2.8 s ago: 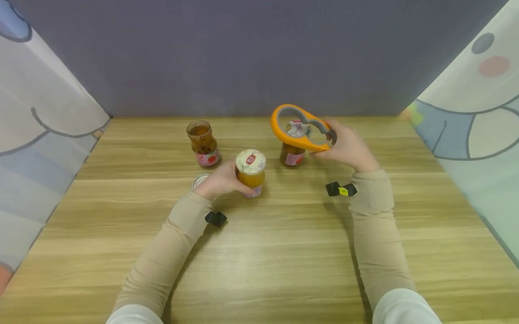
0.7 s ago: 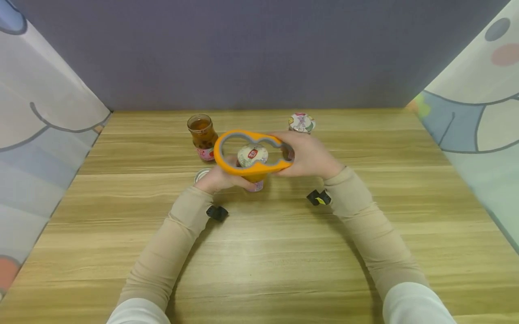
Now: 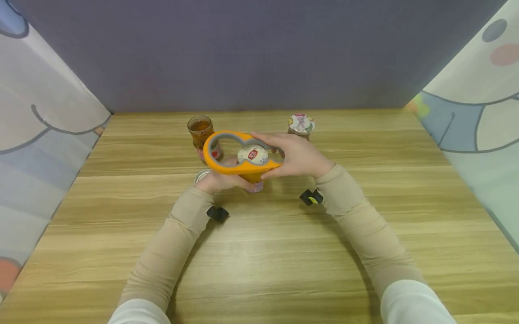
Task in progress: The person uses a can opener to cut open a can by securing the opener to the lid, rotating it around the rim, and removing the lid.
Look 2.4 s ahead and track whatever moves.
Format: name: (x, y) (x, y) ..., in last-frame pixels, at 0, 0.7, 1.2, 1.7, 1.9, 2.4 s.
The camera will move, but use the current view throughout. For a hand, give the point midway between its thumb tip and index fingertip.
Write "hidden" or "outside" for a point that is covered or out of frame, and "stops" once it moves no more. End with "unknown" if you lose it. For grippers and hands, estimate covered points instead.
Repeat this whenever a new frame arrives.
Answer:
right hand: (254, 156) (252, 147) (250, 147) stops

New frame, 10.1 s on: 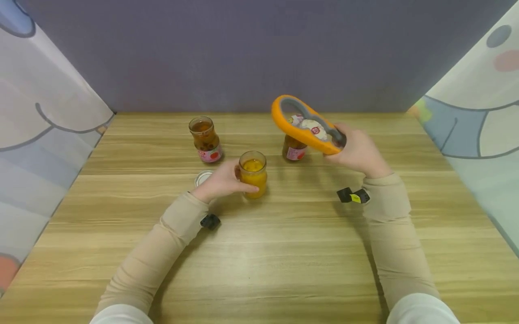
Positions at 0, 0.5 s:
glass jar of yellow-orange fruit: (253, 176) (251, 164)
left hand: (259, 180) (254, 168)

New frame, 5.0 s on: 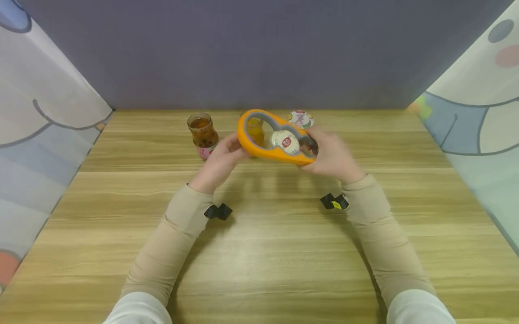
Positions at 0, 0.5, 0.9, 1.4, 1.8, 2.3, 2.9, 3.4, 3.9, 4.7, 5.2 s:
orange and gray jar opener: (277, 138) (261, 150) (260, 158) (259, 163) (262, 164) (274, 148) (281, 132) (312, 114) (320, 111) (334, 107) (336, 106)
cream jar lid with red logo: (285, 142) (271, 153) (270, 160) (271, 163) (272, 164) (266, 157) (256, 167) (252, 172) stops
left hand: (254, 144) (261, 154) (263, 156) (267, 163) (265, 164) (261, 157) (258, 169) (257, 174) stops
right hand: (302, 155) (285, 159) (280, 163) (278, 164) (281, 163) (290, 154) (301, 149) (327, 135) (335, 134) (348, 130) (351, 130)

